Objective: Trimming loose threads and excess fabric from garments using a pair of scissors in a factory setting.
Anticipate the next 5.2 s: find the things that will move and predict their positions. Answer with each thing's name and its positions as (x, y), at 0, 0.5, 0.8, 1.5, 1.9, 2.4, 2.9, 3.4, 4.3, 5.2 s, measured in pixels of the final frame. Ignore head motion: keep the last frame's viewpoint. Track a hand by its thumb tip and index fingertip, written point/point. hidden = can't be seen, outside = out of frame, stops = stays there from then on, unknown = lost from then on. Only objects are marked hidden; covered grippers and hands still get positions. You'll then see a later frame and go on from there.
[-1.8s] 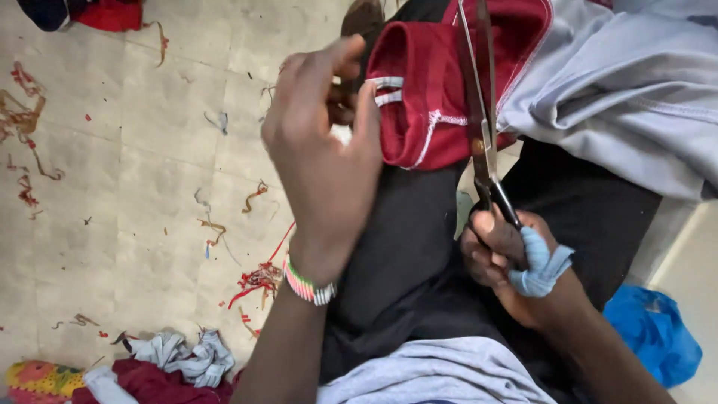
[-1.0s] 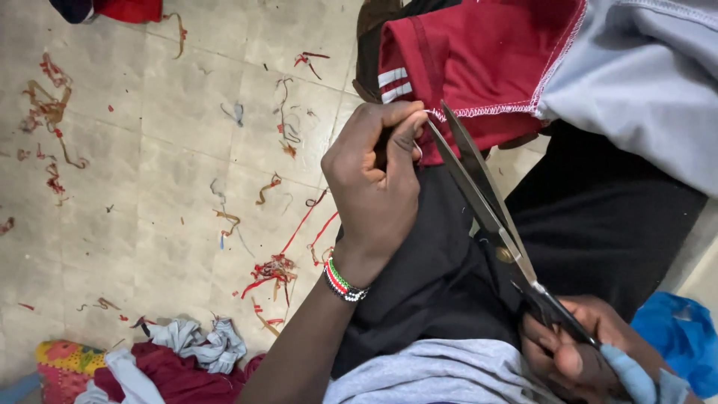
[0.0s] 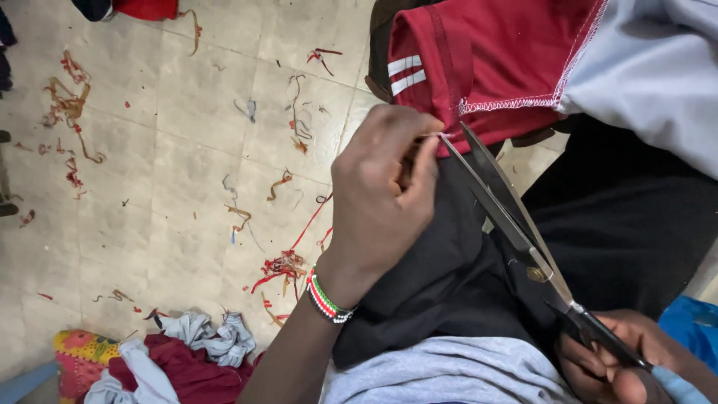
large tailor's scissors with black handles: (541, 269) (545, 261) (536, 258) (530, 260) (526, 259) (498, 195) (488, 20) (516, 7) outside outside
grey and maroon shirt: (572, 62) (593, 67) (584, 67) (584, 65) (594, 62) (592, 54) (595, 25) (611, 31) outside outside
left hand: (430, 136)/(436, 125) (410, 126)/(436, 117) (443, 138)/(451, 115) (431, 120)/(437, 116) (432, 125)/(440, 121) (404, 121)/(417, 126) (270, 112)/(244, 82) (421, 140)/(464, 113) (558, 13)/outside (390, 16)/outside
right hand: (611, 385)/(596, 367) (620, 369)/(602, 365) (616, 360)/(595, 358) (604, 369)/(591, 358) (612, 364)/(590, 358) (512, 292)/(537, 295) (427, 147)/(494, 133) (458, 130)/(498, 131) (594, 38)/(643, 48) (577, 48)/(624, 58)

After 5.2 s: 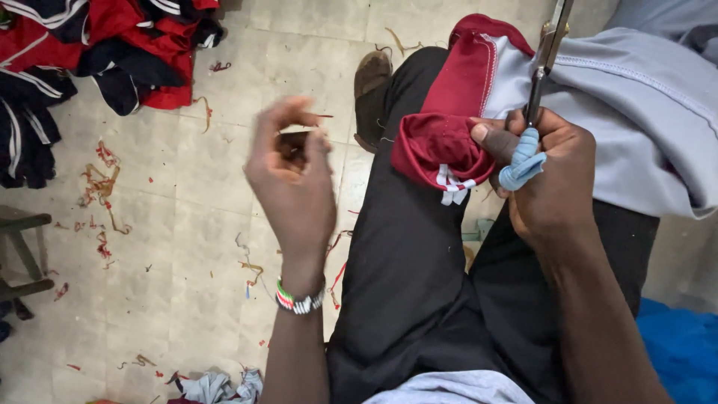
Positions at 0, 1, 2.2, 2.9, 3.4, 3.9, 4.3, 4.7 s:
large tailor's scissors with black handles: (550, 43) (535, 44) (531, 49) (525, 48) (515, 57) (527, 242) (495, 246) (521, 201)
grey and maroon shirt: (567, 101) (559, 96) (549, 97) (544, 97) (500, 97) (504, 126) (514, 122) (517, 127)
left hand: (324, 135)/(320, 114) (423, 142)/(436, 104) (429, 135)/(436, 131) (389, 127)/(395, 136) (412, 138)/(417, 132) (400, 138)/(406, 142) (398, 142)/(407, 145) (346, 147)/(349, 141)
right hand: (475, 135)/(509, 141) (470, 130)/(499, 140) (467, 134)/(496, 143) (463, 133)/(494, 143) (471, 147)/(489, 129) (529, 190)/(521, 190) (563, 337)/(558, 347) (506, 297)/(535, 280)

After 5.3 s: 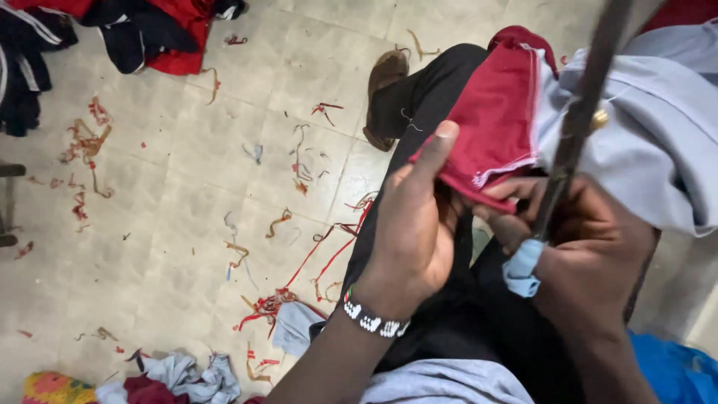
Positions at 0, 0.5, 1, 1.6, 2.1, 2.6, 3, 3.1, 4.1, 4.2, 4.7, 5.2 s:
large tailor's scissors with black handles: (580, 118) (538, 200) (536, 213) (525, 208) (520, 211) (506, 199) (522, 205) (518, 203) (523, 222) (520, 218) (519, 217) (524, 214)
grey and maroon shirt: (555, 118) (572, 117) (568, 106) (573, 109) (569, 119) (554, 117) (548, 121) (551, 120) (551, 126) (556, 127) (555, 129) (559, 133)
left hand: (449, 123)/(467, 143) (456, 155)/(431, 80) (466, 158)/(424, 56) (461, 173)/(385, 62) (461, 186)/(394, 67) (455, 190)/(425, 86) (463, 172)/(447, 112) (464, 180)/(446, 118) (448, 160)/(439, 103) (461, 177)/(447, 101) (467, 200)/(448, 108) (466, 198)/(441, 96)
right hand: (484, 210)/(518, 192) (520, 286)/(586, 282) (515, 298)/(593, 290) (503, 305)/(573, 285) (498, 311)/(561, 294) (492, 292)/(548, 281) (492, 295)/(554, 278) (487, 297)/(557, 273) (496, 307)/(558, 305) (492, 305)/(555, 298) (490, 311)/(553, 285) (505, 301)/(566, 295)

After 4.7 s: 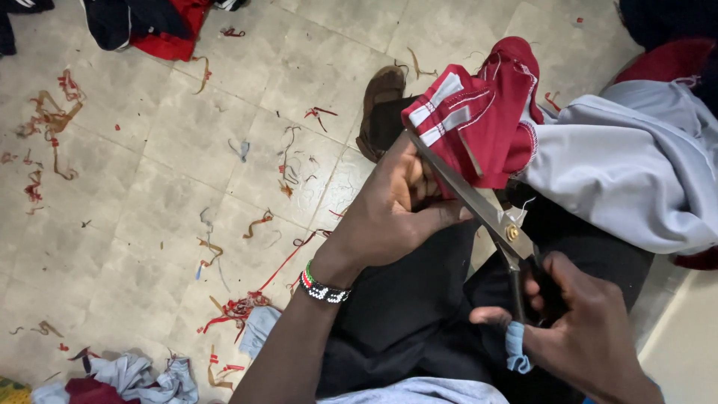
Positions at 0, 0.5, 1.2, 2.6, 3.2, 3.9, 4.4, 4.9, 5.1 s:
large tailor's scissors with black handles: (510, 233) (515, 231) (545, 260) (562, 253) (571, 268) (588, 276) (540, 142) (609, 90) (541, 116)
grey and maroon shirt: (561, 155) (564, 158) (574, 157) (587, 152) (595, 157) (602, 160) (572, 141) (455, 123) (404, 147)
left hand: (476, 213)/(466, 124) (476, 211)/(459, 112) (488, 191)/(487, 121) (503, 187)/(509, 132) (545, 235)/(525, 192) (563, 253)/(534, 238) (410, 154)/(392, 119) (338, 147)/(339, 166) (303, 199)/(308, 211)
right hand: (478, 321)/(538, 299) (493, 313)/(550, 309) (505, 338)/(564, 345) (526, 333)/(589, 328) (535, 344)/(595, 346) (559, 339)/(610, 353) (510, 216)/(561, 223) (559, 179)/(600, 189) (517, 189)/(551, 195)

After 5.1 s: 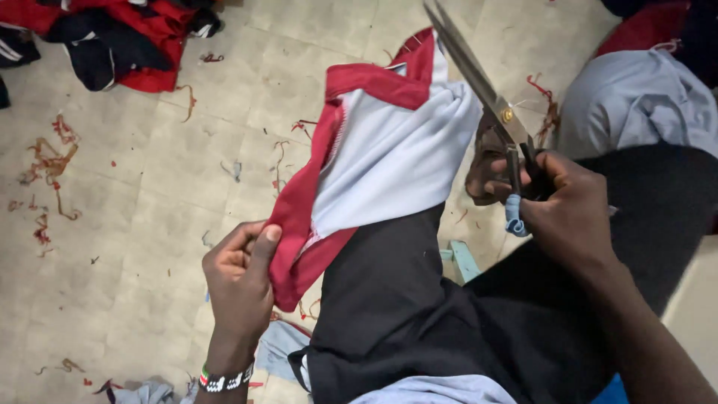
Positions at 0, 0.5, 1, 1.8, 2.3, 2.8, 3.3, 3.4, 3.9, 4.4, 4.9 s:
large tailor's scissors with black handles: (506, 117) (463, 139) (435, 164) (417, 170) (412, 172) (430, 149) (435, 154) (435, 153) (425, 150) (432, 25) (486, 31)
grey and maroon shirt: (376, 163) (346, 142) (332, 151) (330, 144) (338, 145) (344, 143) (357, 136) (357, 134) (362, 132) (371, 154) (383, 156)
left hand: (279, 229)/(286, 239) (307, 117)/(313, 102) (337, 113)/(316, 83) (289, 98)/(297, 101) (294, 106)/(306, 103) (251, 115)/(248, 102) (342, 73)/(349, 71) (336, 65)/(343, 71) (306, 90)/(320, 77) (335, 143)/(312, 118) (334, 193)/(309, 200)
right hand: (493, 191)/(526, 194) (488, 196)/(470, 192) (503, 193)/(457, 209) (485, 203)/(449, 205) (471, 213)/(458, 221) (461, 201)/(471, 215) (501, 183)/(472, 205) (505, 178)/(476, 203) (495, 162)/(486, 202) (414, 97)/(435, 90) (465, 127)/(480, 115)

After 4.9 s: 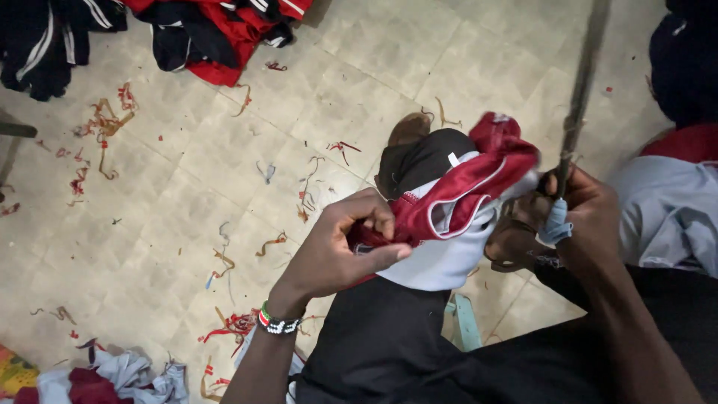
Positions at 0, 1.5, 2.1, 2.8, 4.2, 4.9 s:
large tailor's scissors with black handles: (572, 126) (550, 153) (515, 239) (512, 247) (542, 122) (509, 216)
grey and maroon shirt: (449, 213) (435, 221) (411, 229) (400, 229) (434, 210) (408, 252)
left hand: (408, 243)/(381, 242) (415, 237)/(428, 237) (363, 264)/(372, 272) (365, 268)/(375, 275) (405, 240)/(412, 220) (389, 308)/(395, 299)
right hand: (528, 204)/(547, 197) (515, 207)/(531, 196) (507, 279)/(539, 247) (557, 256)/(584, 255) (499, 192)/(516, 181) (475, 275)/(491, 258)

